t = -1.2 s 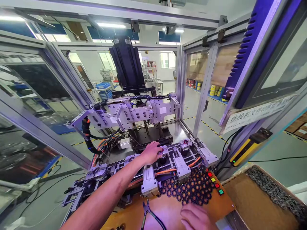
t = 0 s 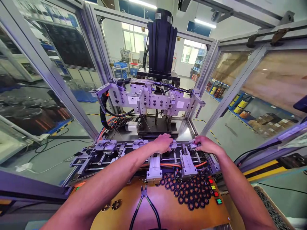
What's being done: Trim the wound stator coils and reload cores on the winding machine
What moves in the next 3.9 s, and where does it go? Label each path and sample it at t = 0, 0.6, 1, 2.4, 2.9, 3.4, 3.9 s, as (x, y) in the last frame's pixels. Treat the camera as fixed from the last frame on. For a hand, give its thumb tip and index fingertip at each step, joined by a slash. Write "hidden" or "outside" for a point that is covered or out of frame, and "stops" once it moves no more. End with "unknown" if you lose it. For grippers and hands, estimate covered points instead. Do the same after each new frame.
copper-wound stator: (140, 170) (89, 218) (96, 224) stops
copper-wound stator: (196, 143) (153, 205) (106, 222) stops
bare black stator core: hidden hidden hidden outside (117, 203) (104, 141) (105, 142)
left hand: (174, 147)/(174, 142) (88, 226)/(95, 224) outside/(102, 217) outside outside/(93, 213) (111, 219)/(110, 203) (112, 217)/(110, 204)
right hand: (192, 145)/(193, 142) (153, 207)/(152, 211) outside/(115, 227) outside (117, 208)/(114, 213) (97, 147)/(99, 143) (101, 149)/(103, 145)

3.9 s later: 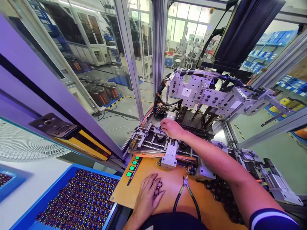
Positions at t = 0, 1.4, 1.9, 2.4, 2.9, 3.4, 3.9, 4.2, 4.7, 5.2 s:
bare black stator core: hidden hidden (238, 218) (211, 220) (199, 195) (190, 135) stops
left hand: (162, 190)/(161, 179) (166, 195)/(163, 176) (166, 195)/(164, 184) (209, 229)/(209, 213) (176, 201)/(175, 187) (155, 183)/(151, 173) (156, 183)/(153, 174) stops
right hand: (159, 132)/(160, 129) (233, 189)/(232, 178) (240, 221)/(235, 218) (217, 229)/outside (204, 201)/(199, 201) (192, 137)/(189, 139) (192, 137)/(191, 140) (193, 137)/(191, 141) (197, 142)/(189, 140) (227, 162)/(214, 149)

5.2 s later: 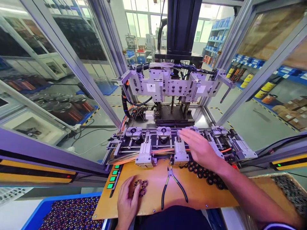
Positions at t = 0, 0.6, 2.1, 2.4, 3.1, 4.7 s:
bare black stator core: hidden (214, 181) (193, 126) (192, 128) stops
right hand: (191, 143)/(176, 136) (217, 184)/(213, 181) (194, 128)/(192, 130) (194, 129)/(191, 131) (201, 134)/(191, 132) (186, 195)/(184, 196)

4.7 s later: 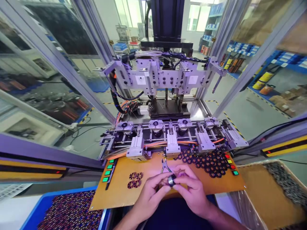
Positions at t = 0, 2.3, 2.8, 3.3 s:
bare black stator core: (171, 180) (212, 119) stops
right hand: (174, 184)/(172, 185) (219, 126)/(209, 122) (239, 140)/(232, 132) (238, 173)/(237, 175)

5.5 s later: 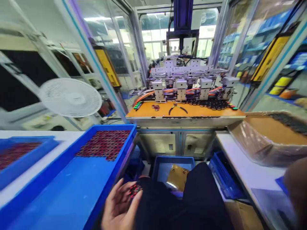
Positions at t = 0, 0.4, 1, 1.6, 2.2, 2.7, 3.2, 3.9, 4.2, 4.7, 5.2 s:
copper-wound stator: (135, 190) (138, 205) (156, 180) (166, 167) (169, 173) (174, 177) (177, 181) (178, 185) (185, 191) (183, 188) (183, 191)
left hand: (140, 188)/(122, 176) (142, 211)/(129, 194) (159, 182)/(149, 168) (170, 171)/(161, 157) (171, 179)/(162, 162) (175, 184)/(170, 168) (179, 187)/(179, 176) (180, 192)/(180, 180) (186, 197)/(187, 183) (185, 195)/(185, 184) (184, 200)/(185, 185)

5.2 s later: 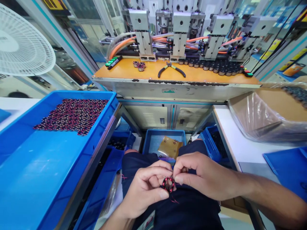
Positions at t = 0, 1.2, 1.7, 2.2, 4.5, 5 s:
copper-wound stator: (168, 185) (163, 189) (165, 183) (165, 177) hidden (160, 175)
left hand: (170, 197)/(173, 177) (160, 209)/(169, 183) (167, 200)/(170, 178) (165, 184)/(168, 177) unknown
right hand: (173, 176)/(175, 186) (173, 195)/(170, 190) (174, 182)/(172, 184) (175, 179)/(174, 183) unknown

